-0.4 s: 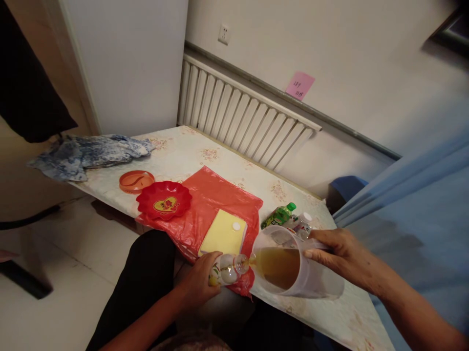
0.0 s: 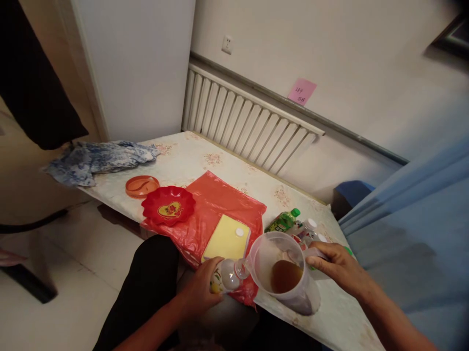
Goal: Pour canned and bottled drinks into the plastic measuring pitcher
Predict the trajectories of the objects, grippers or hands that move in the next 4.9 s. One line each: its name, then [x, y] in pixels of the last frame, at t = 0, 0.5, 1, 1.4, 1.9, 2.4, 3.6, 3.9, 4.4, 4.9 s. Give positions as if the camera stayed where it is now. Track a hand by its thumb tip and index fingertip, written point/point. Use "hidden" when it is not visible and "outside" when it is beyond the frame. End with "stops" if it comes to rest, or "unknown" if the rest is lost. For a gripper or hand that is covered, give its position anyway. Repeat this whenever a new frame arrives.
clear plastic measuring pitcher: [284, 273] [247, 209] [216, 196] stops
clear bottle with yellow lemon label: [228, 277] [216, 273] [208, 268] [207, 267] [213, 267] [231, 274] [265, 273] [285, 276] [342, 292] [345, 283]
white bottle cap: [240, 232] [240, 232] [240, 232] [240, 232] [238, 233] [259, 257] [281, 261] [299, 267] [366, 287] [366, 276]
left hand: [215, 295]/[224, 260] [208, 292]/[216, 261] [208, 287]/[214, 257] [201, 288]/[210, 255] [208, 287]/[216, 256] [224, 295]/[232, 263] [260, 288]/[262, 258] [280, 283]/[279, 259] [241, 242]/[240, 232] [238, 241]/[236, 233]
right hand: [304, 255]/[314, 267] [275, 198]/[276, 211] [238, 193]/[235, 203] [242, 206]/[240, 207] [238, 236]/[235, 231] [256, 265]/[249, 254] [260, 291]/[266, 263] [276, 281]/[284, 270] [338, 288]/[348, 290] [341, 278]/[349, 281]

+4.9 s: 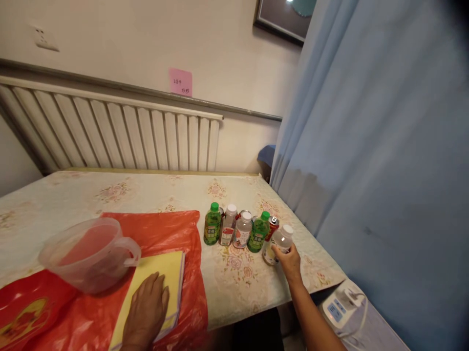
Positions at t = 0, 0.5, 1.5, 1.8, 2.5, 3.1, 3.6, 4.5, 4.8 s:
clear bottle with yellow lemon label: [278, 246] [275, 243] stops
white bottle cap: [287, 230] [282, 229] stops
left hand: [165, 288]/[163, 276] [165, 289]/[164, 277] [165, 290]/[164, 277] [165, 289]/[163, 277] [165, 289]/[163, 278] [166, 289]/[163, 277] [165, 290]/[163, 278] [161, 293]/[163, 281] [160, 296]/[163, 282]
right hand: [274, 245]/[281, 241] [271, 244]/[279, 237] [269, 254]/[274, 249] [268, 254]/[275, 248] [268, 254]/[274, 247] [268, 251]/[274, 246] [267, 250]/[274, 246] [267, 252]/[274, 257] [269, 255]/[276, 256]

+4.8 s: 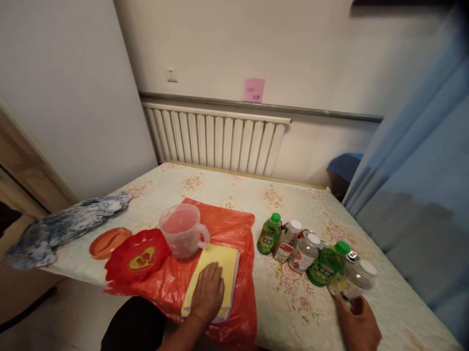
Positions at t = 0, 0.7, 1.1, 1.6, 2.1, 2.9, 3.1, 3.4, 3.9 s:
clear plastic measuring pitcher: [182, 231] [180, 234] [182, 230] [203, 215] [219, 240] [220, 253] [221, 254] [222, 254] [228, 258]
folded yellow cloth: [213, 279] [213, 279] [213, 279] [213, 279] [213, 279] [213, 279] [213, 279] [213, 279] [215, 290]
left hand: [219, 280]/[222, 269] [218, 283]/[221, 271] [218, 284]/[222, 273] [216, 284]/[221, 274] [201, 279]/[205, 268] [199, 285]/[201, 270] [199, 285]/[201, 270] [199, 285]/[201, 270] [204, 275]/[201, 273]
right hand: [340, 294]/[350, 300] [200, 246]/[204, 237] [199, 229]/[202, 237] [219, 219]/[222, 227] [241, 249]/[244, 258] [241, 264]/[241, 271] [242, 265]/[242, 272] [242, 266]/[244, 275] [250, 274]/[252, 285]

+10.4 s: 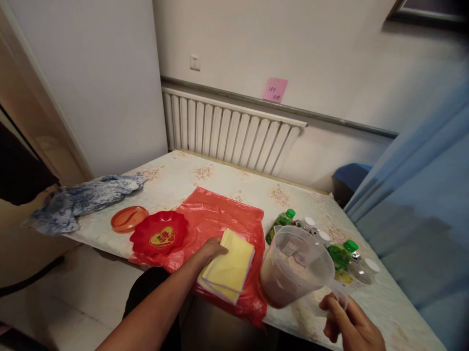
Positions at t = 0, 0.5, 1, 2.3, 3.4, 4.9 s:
clear plastic measuring pitcher: [295, 268] [294, 268] [276, 251] [203, 218] [201, 220] [209, 212]
left hand: [230, 246]/[229, 245] [226, 254]/[231, 244] [237, 260]/[235, 244] [227, 266]/[225, 246] [227, 265]/[225, 247] [180, 251]/[183, 244]
right hand: [327, 296]/[324, 312] [325, 294]/[322, 310] [302, 267]/[299, 280] [219, 224]/[220, 233] [216, 221]/[215, 227] [233, 246]/[236, 241]

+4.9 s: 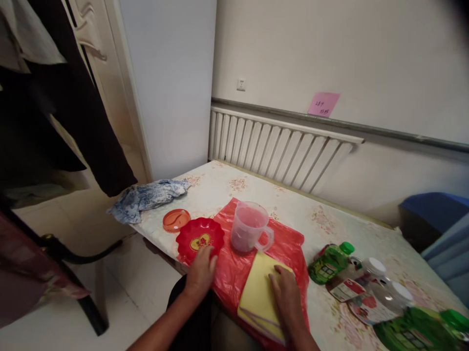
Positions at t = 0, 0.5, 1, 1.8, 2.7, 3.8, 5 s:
left hand: [219, 261]/[222, 254] [182, 234]/[178, 231] [189, 234]/[185, 230] [230, 259]/[229, 259] [313, 341]/[308, 339] unknown
right hand: [273, 269]/[275, 264] [273, 288]/[271, 281] [274, 288]/[271, 281] [278, 287]/[274, 278] outside [345, 332]/[340, 299] [318, 304]/[315, 277]

